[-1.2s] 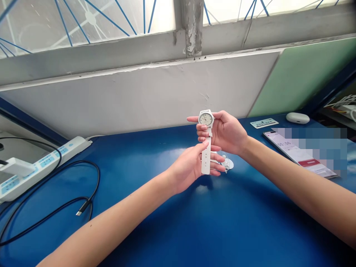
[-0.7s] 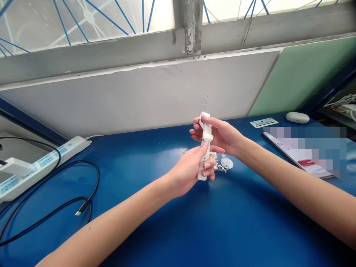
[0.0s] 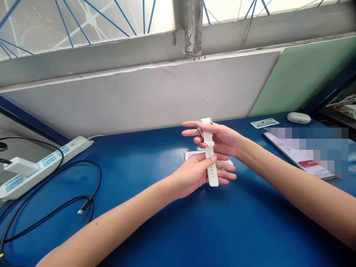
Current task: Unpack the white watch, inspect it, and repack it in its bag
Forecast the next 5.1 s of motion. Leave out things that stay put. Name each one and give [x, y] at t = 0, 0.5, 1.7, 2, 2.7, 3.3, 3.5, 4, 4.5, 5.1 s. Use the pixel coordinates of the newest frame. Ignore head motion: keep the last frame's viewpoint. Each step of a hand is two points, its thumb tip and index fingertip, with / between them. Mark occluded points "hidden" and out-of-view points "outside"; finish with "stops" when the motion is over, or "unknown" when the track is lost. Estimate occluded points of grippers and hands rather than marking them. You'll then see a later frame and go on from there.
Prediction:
white wristwatch: [209, 142] [208, 141] [201, 131] [201, 134] [205, 139] [206, 140] [207, 139] [205, 139] [201, 134] [209, 149]
left hand: [220, 155]/[229, 160] [220, 154]/[229, 158] [214, 144]/[215, 141] [217, 145]/[222, 149] [219, 147]/[224, 159] [217, 148]/[223, 159] [216, 147]/[223, 156] [214, 147]/[224, 156] [209, 143]/[211, 149] [204, 155]/[206, 143]
right hand: [196, 125]/[185, 124] [198, 127]/[187, 121] [199, 119]/[199, 117] [197, 123]/[196, 124] [204, 109]/[185, 126] [209, 104]/[184, 127] [212, 100]/[185, 126] [213, 98]/[183, 121] [208, 105]/[188, 118] [218, 155]/[210, 146]

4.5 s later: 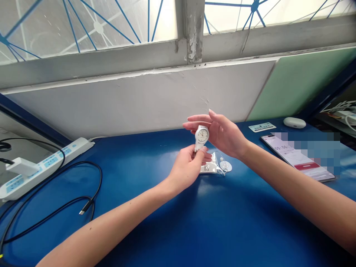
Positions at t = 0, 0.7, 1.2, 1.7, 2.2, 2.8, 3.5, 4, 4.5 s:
white wristwatch: [201, 137] [209, 151] [214, 155] [225, 155] [219, 162] [215, 161] hidden hidden hidden
clear plastic bag with white insert and round tag: [207, 165] [207, 165] [202, 166] [196, 165] stops
left hand: [208, 146]/[211, 152] [203, 157]/[206, 146] [203, 174]/[201, 155] [197, 170]/[199, 155] [198, 171]/[199, 154] [200, 173]/[200, 156] [201, 173]/[201, 157] [201, 175]/[200, 156] [203, 177]/[203, 158]
right hand: [208, 110]/[189, 122] [218, 158]/[209, 148] [223, 162]/[217, 154] [232, 158]/[229, 153] [220, 166]/[215, 160] [225, 163]/[218, 162] [221, 172]/[212, 165] [220, 170]/[212, 152] [217, 170]/[208, 160]

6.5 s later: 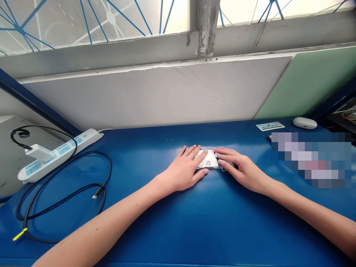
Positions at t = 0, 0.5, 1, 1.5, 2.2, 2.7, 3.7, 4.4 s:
white wristwatch: hidden hidden hidden hidden [225, 142] [219, 158] [215, 158] [211, 155]
clear plastic bag with white insert and round tag: [206, 159] [206, 159] [206, 159] [210, 161] [223, 144] [218, 164] [215, 162] [211, 158]
left hand: [207, 172]/[208, 152] [207, 171]/[208, 153] [207, 168]/[209, 153] [206, 168]/[210, 154] [206, 170]/[204, 146] [210, 181]/[213, 145] [212, 183]/[208, 152] [207, 171]/[204, 144]
right hand: [220, 163]/[210, 156] [219, 166]/[211, 155] [215, 171]/[206, 157] [226, 157]/[214, 150] [243, 140]/[238, 139] [226, 148]/[219, 146] [220, 175]/[214, 147] [215, 169]/[211, 142]

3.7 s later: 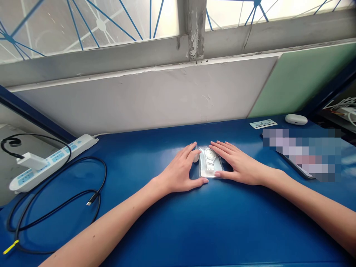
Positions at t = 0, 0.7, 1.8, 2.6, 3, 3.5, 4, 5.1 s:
left hand: [208, 183]/[203, 153] [202, 172]/[199, 145] [203, 177]/[200, 146] unknown
right hand: [215, 176]/[209, 148] [211, 169]/[206, 142] [218, 166]/[211, 142] [218, 166]/[211, 141] [218, 171]/[211, 141] [218, 159]/[212, 142] [221, 150]/[219, 150] [220, 166]/[212, 145]

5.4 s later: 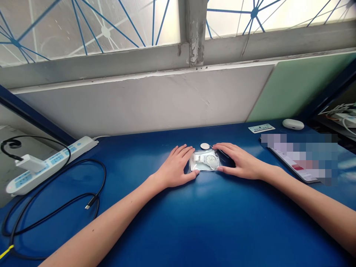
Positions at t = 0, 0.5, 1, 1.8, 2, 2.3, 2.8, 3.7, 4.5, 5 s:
left hand: [199, 173]/[197, 151] [199, 174]/[196, 151] [199, 174]/[196, 150] [198, 176]/[195, 151] [198, 174]/[194, 151] [197, 170]/[194, 152] [194, 166]/[192, 145] [195, 172]/[191, 148] [196, 173]/[193, 151] [197, 173]/[193, 152]
right hand: [219, 170]/[211, 150] [220, 171]/[212, 150] [220, 170]/[212, 148] [220, 170]/[212, 149] [219, 170]/[211, 149] [218, 169]/[211, 150] [219, 156]/[214, 153] [219, 166]/[213, 147] stops

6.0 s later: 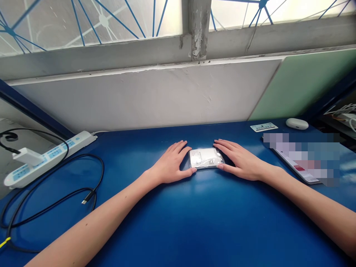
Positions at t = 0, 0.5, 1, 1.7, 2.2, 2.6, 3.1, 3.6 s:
right hand: [218, 166]/[213, 146] [219, 170]/[214, 148] [215, 164]/[210, 149] [219, 158]/[210, 148] [221, 156]/[209, 150] [221, 155]/[216, 154] [221, 156]/[210, 151] [216, 165]/[214, 158]

